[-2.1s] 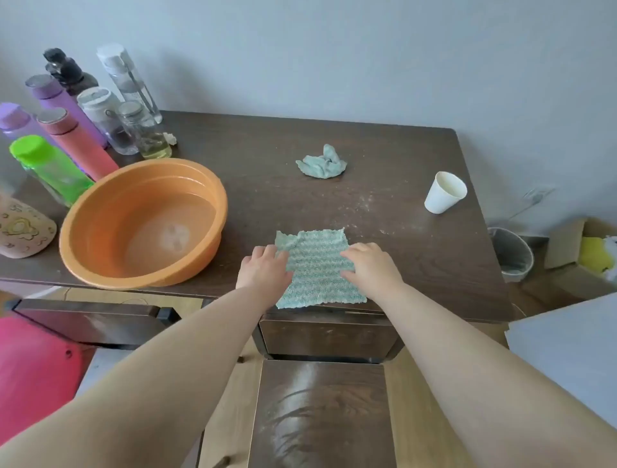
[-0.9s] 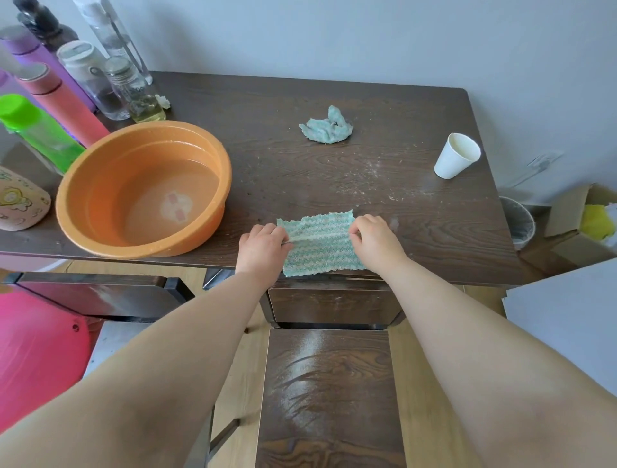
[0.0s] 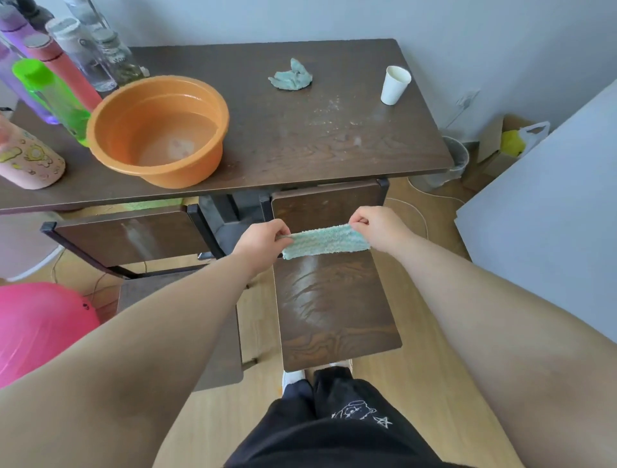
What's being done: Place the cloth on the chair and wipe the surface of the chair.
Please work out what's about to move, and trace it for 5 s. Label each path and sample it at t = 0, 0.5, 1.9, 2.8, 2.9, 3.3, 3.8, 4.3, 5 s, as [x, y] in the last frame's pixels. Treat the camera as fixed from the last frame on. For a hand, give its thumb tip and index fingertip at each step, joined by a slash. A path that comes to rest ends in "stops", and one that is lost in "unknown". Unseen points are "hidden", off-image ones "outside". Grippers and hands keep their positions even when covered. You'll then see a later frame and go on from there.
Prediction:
green and white striped cloth: [326, 241] [331, 306] [333, 297] [332, 298] [332, 297] [323, 297] [317, 296] [316, 297] [329, 284]
left hand: [290, 236]/[287, 239] [302, 305]/[299, 305] [305, 287]/[302, 285] [286, 306]/[277, 289] [285, 307]/[276, 290] [284, 307]/[274, 290] [281, 310]/[271, 293] [282, 310]/[272, 294] [288, 306]/[277, 291]
right hand: [356, 220]/[351, 225] [358, 292]/[354, 296] [349, 280]/[349, 277] [353, 291]/[357, 289] [352, 290]/[355, 289] [332, 290]/[333, 285] [308, 304]/[312, 298] [312, 301]/[319, 291] [335, 285]/[334, 283]

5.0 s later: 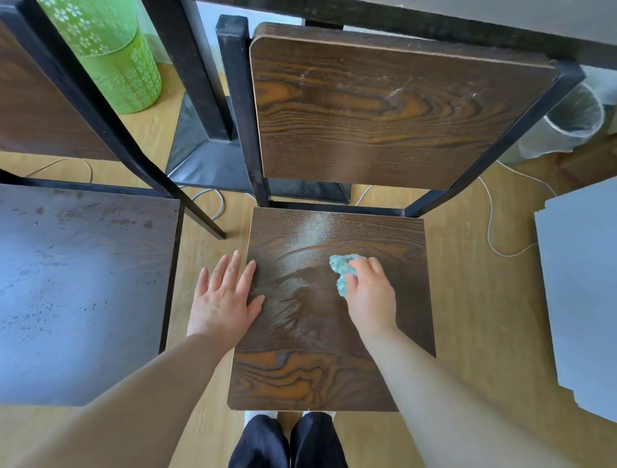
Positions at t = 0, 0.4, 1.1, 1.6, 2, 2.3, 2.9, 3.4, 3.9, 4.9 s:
green and white striped cloth: [343, 268] [432, 229] [285, 216] [259, 225] [258, 300] [253, 359] [281, 327] [321, 204] [306, 242] [303, 355]
left hand: [261, 292]/[249, 258] [250, 283]/[236, 255] [233, 286]/[221, 263] [228, 288]/[217, 262] [234, 290]/[224, 261] [234, 301]/[226, 272] [242, 277]/[235, 248] [268, 262]/[263, 231] [264, 265]/[258, 233] [268, 283]/[264, 250]
right hand: [355, 274]/[353, 270] [441, 228]/[444, 226] [287, 222]/[290, 204] [268, 234]/[258, 212] [266, 315]/[253, 295] [270, 387]/[248, 355] [293, 333]/[277, 322] [333, 201]/[327, 191] [312, 253]/[305, 233] [304, 364]/[306, 366]

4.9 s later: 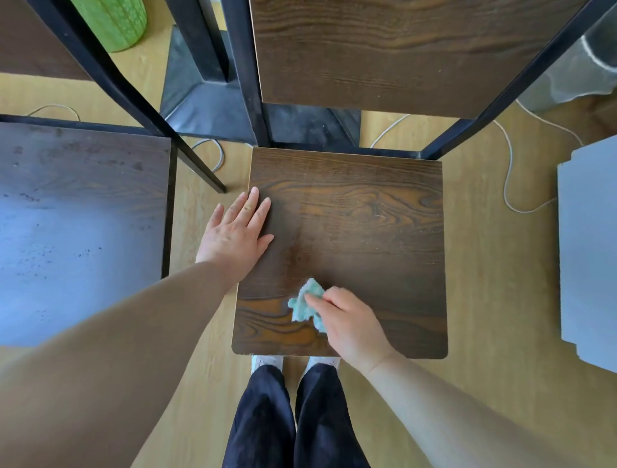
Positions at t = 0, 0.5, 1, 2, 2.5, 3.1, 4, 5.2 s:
green and white striped cloth: [308, 303] [391, 152] [381, 176] [339, 304] [424, 180] [395, 237] [428, 208] [405, 302]
left hand: [270, 230]/[264, 195] [274, 211]/[266, 176] [279, 215]/[270, 180] [308, 234]/[303, 195] [331, 216]/[330, 179] [334, 221]/[334, 184] [337, 240]/[338, 203] [325, 268]/[329, 228]
right hand: [309, 311]/[311, 314] [406, 152]/[396, 140] [384, 187]/[383, 165] [354, 314]/[337, 294] [437, 183]/[426, 166] [406, 249]/[392, 228] [444, 213]/[427, 198] [414, 315]/[407, 291]

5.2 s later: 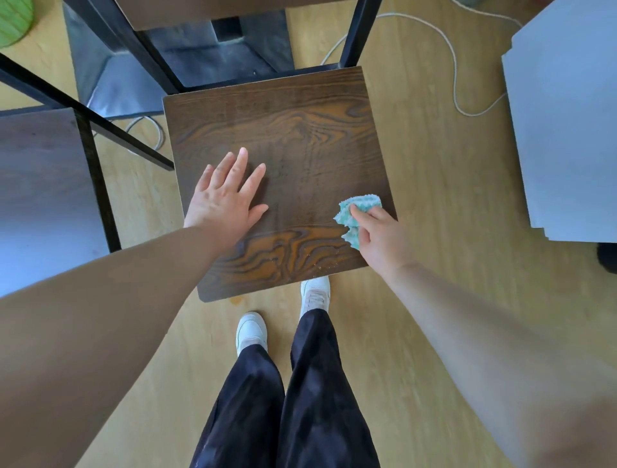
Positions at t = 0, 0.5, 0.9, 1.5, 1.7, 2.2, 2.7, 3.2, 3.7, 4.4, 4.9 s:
green and white striped cloth: [354, 217] [321, 258] [386, 244] [334, 253] [316, 257] [254, 272] [225, 280] [203, 292] [159, 334] [265, 192] [253, 199]
left hand: [264, 201]/[257, 161] [237, 229]/[231, 187] [250, 228]/[242, 188] [226, 232]/[215, 194] [213, 231]/[202, 194] [186, 232]/[173, 195] [171, 229]/[155, 192] [168, 233]/[152, 196] [150, 229]/[128, 193] [225, 188]/[219, 174] [237, 182]/[240, 188]
right hand: [364, 226]/[353, 206] [338, 265]/[326, 243] [400, 249]/[393, 228] [342, 262]/[337, 238] [325, 265]/[321, 240] [264, 279]/[255, 253] [235, 287]/[224, 263] [215, 295]/[203, 279] [172, 329]/[154, 318] [274, 190]/[272, 169] [268, 200]/[258, 181]

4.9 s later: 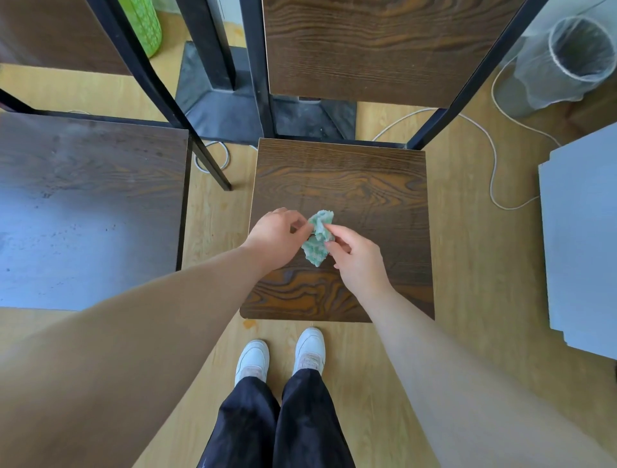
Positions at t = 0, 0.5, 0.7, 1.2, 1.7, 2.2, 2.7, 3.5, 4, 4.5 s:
green and white striped cloth: [318, 237] [337, 210] [351, 193] [340, 252] [337, 252] [325, 250] [307, 251] [343, 150] [300, 181] [267, 295]
left hand: [310, 221]/[308, 226] [294, 203]/[296, 204] [300, 194]/[303, 192] [299, 266]/[305, 261] [289, 259]/[288, 237] [269, 259]/[265, 228] [253, 259]/[249, 226] [236, 246]/[231, 219] [235, 240]/[229, 215] [236, 251]/[231, 225]
right hand: [331, 242]/[326, 224] [381, 215]/[369, 200] [394, 207]/[378, 196] [385, 262]/[367, 251] [372, 248]/[376, 261] [350, 245]/[355, 218] [314, 248]/[323, 242] [352, 147]/[352, 136] [311, 186]/[300, 177] [282, 301]/[262, 292]

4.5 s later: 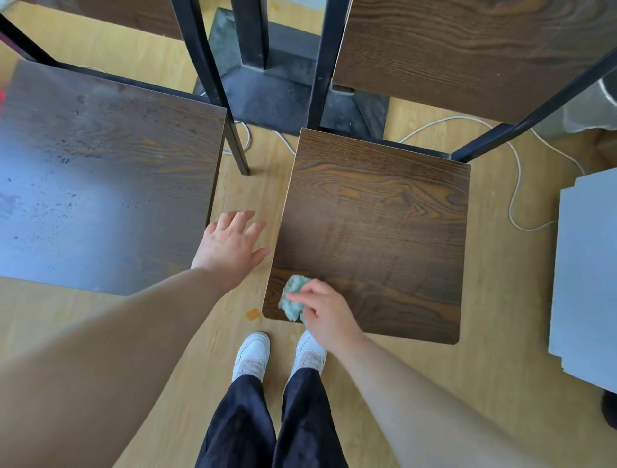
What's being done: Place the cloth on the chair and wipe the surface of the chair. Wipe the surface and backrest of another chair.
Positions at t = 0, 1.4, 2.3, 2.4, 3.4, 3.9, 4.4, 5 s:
green and white striped cloth: [293, 296] [294, 206] [330, 354] [373, 349] [382, 314] [302, 289] [318, 267] outside
left hand: [267, 247]/[263, 218] [265, 227]/[258, 198] [265, 251]/[265, 215] [268, 249]/[267, 214] [303, 261]/[306, 228] [287, 243]/[285, 209] [269, 237]/[262, 202] [322, 185]/[309, 148]
right hand: [309, 305]/[288, 293] [305, 215]/[292, 206] [352, 364]/[339, 346] [391, 361]/[380, 340] [386, 330]/[387, 310] [314, 299]/[309, 281] [323, 274]/[323, 259] outside

